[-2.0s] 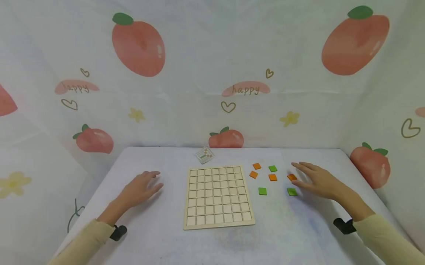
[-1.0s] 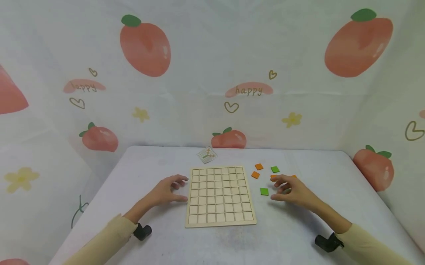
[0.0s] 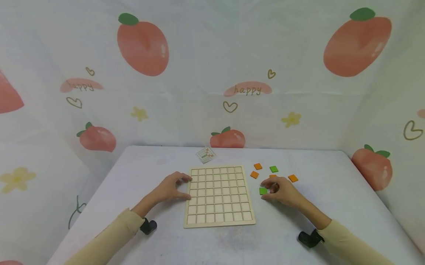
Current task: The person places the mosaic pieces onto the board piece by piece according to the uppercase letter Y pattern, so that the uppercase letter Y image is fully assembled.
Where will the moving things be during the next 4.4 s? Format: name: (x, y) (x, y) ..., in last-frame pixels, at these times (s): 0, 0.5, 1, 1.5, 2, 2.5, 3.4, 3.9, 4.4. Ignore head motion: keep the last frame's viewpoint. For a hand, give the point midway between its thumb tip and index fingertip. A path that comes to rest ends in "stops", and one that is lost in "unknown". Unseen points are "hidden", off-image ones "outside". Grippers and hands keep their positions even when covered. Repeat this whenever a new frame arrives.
green square mosaic tile: (263, 191) (262, 192) (256, 192) (249, 196) (243, 201) (235, 202) (221, 207) stops
right hand: (260, 194) (260, 195) (254, 195) (247, 200) (241, 204) (232, 206) (218, 210) (215, 211) (215, 212)

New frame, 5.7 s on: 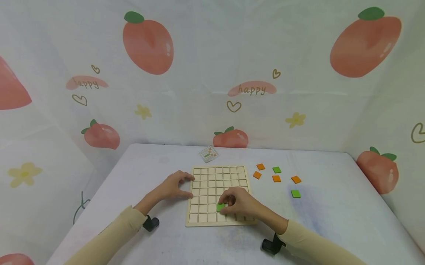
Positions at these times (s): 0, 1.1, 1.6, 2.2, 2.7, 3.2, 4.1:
green square mosaic tile: (296, 194) (296, 194) (296, 194) (296, 194) (296, 194) (296, 194) (286, 189)
right hand: (218, 211) (261, 199) (286, 195) (297, 195) (294, 196) (295, 197) (285, 191)

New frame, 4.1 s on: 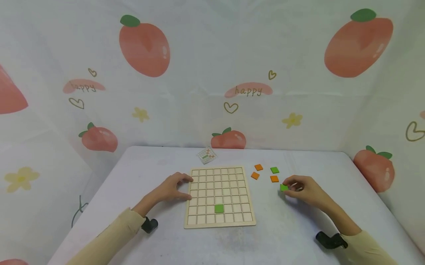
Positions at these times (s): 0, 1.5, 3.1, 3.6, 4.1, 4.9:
green square mosaic tile: (284, 188) (254, 193) (222, 198) (220, 200) stops
right hand: (283, 191) (252, 198) (218, 202) (215, 203) stops

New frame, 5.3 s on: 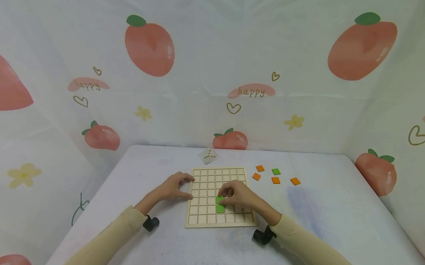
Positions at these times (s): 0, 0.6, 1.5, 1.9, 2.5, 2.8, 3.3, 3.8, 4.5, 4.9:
green square mosaic tile: (276, 172) (276, 172) (276, 172) (276, 172) (276, 172) (276, 172) (276, 171) (277, 171) (281, 175) (281, 181)
right hand: (216, 203) (225, 200) (273, 184) (281, 174) (277, 171) (275, 171) (275, 173) (276, 173) (279, 177) (278, 183)

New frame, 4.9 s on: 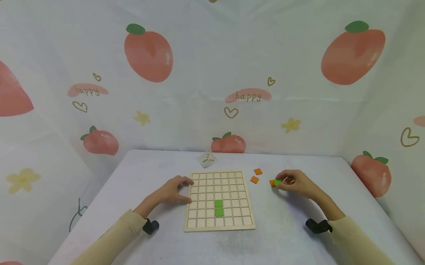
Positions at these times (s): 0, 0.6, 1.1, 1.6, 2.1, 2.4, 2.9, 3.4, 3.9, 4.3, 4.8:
green square mosaic tile: (278, 183) (262, 190) (247, 194) (233, 194) (225, 192) (220, 193) (219, 194) stops
right hand: (276, 186) (260, 194) (245, 199) (232, 197) (221, 195) (217, 196) (214, 196) (214, 197) (214, 197) (217, 194) (238, 190)

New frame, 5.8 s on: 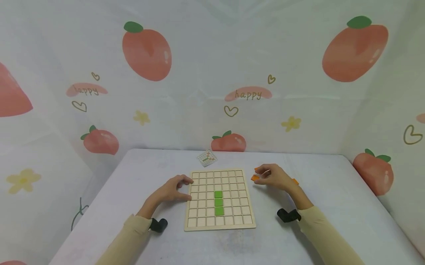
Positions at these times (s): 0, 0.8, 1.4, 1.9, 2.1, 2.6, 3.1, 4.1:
orange square mosaic tile: (255, 178) (255, 178) (255, 178) (255, 178) (255, 178) (255, 178) (254, 178) (240, 179)
right hand: (254, 178) (253, 179) (254, 180) (253, 180) (253, 180) (253, 181) (253, 180) (237, 182)

